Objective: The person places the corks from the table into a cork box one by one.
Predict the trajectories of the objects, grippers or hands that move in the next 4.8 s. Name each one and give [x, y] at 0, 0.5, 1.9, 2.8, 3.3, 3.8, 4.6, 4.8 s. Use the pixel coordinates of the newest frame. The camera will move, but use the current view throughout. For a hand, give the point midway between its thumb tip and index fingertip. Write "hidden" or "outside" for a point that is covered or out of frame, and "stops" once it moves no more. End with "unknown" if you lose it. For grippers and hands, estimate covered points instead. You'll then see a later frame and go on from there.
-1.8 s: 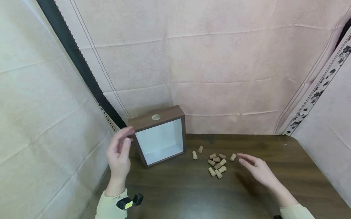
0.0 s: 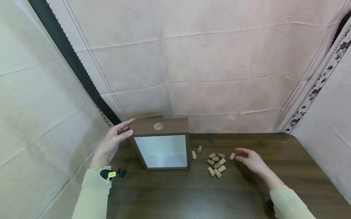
tan wine cork: [232, 156] [232, 156] [232, 152] [195, 119] [168, 121] [155, 122] [158, 123] [158, 124]
right hand: [235, 153] [230, 154] [232, 151] [196, 115] [167, 118] [153, 119] [155, 122] [156, 123]

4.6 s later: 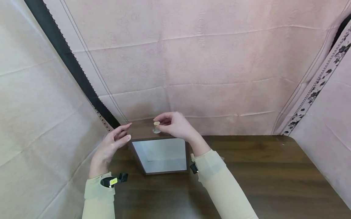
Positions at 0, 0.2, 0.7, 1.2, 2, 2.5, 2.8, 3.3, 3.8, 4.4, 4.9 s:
tan wine cork: [157, 126] [157, 127] [162, 153] [180, 167] stops
right hand: [154, 125] [155, 125] [155, 124] [156, 124] [157, 119] [176, 121] [194, 137] [209, 168] [220, 169] [222, 172] [222, 174]

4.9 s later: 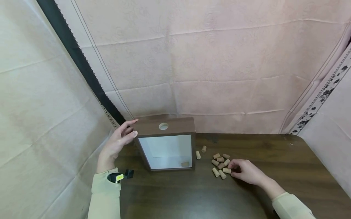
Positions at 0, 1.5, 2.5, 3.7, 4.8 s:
tan wine cork: [227, 171] [230, 168] [228, 155] [195, 125] [163, 121]
right hand: [228, 172] [230, 168] [228, 156] [196, 126] [161, 118]

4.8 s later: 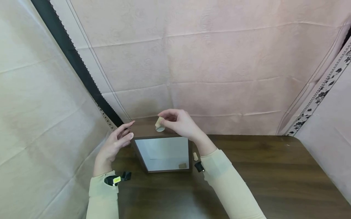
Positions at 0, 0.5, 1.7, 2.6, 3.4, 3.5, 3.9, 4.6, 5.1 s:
tan wine cork: [160, 122] [160, 125] [168, 162] [167, 167] stops
right hand: [157, 120] [158, 124] [157, 123] [181, 124] [204, 147] [206, 149] [210, 153] [215, 156] [216, 162]

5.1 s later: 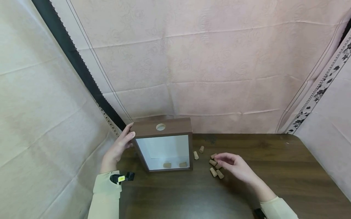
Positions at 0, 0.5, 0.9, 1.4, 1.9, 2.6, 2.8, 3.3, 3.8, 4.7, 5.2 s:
tan wine cork: [220, 174] [220, 174] [220, 174] [220, 175] [220, 175] [220, 174] [220, 174] [221, 175] [222, 173] [212, 133] [165, 116]
right hand: [215, 161] [216, 167] [218, 170] [218, 174] [216, 174] [218, 175] [219, 176] [221, 176] [222, 174] [211, 133] [165, 113]

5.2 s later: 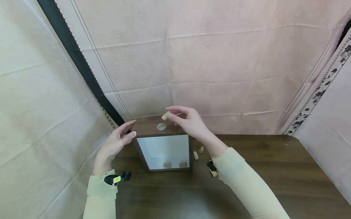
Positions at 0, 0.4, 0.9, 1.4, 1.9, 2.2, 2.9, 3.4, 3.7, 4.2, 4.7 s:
tan wine cork: [166, 116] [162, 121] [151, 152] [153, 164] stops
tan wine cork: [213, 173] [213, 173] [213, 173] [213, 173] [213, 173] [213, 173] [213, 172] [212, 172] [211, 173] [211, 173] [213, 163]
right hand: [166, 113] [159, 119] [160, 119] [185, 121] [204, 154] [209, 168] [211, 173] [211, 173] [211, 175] [211, 175] [212, 163]

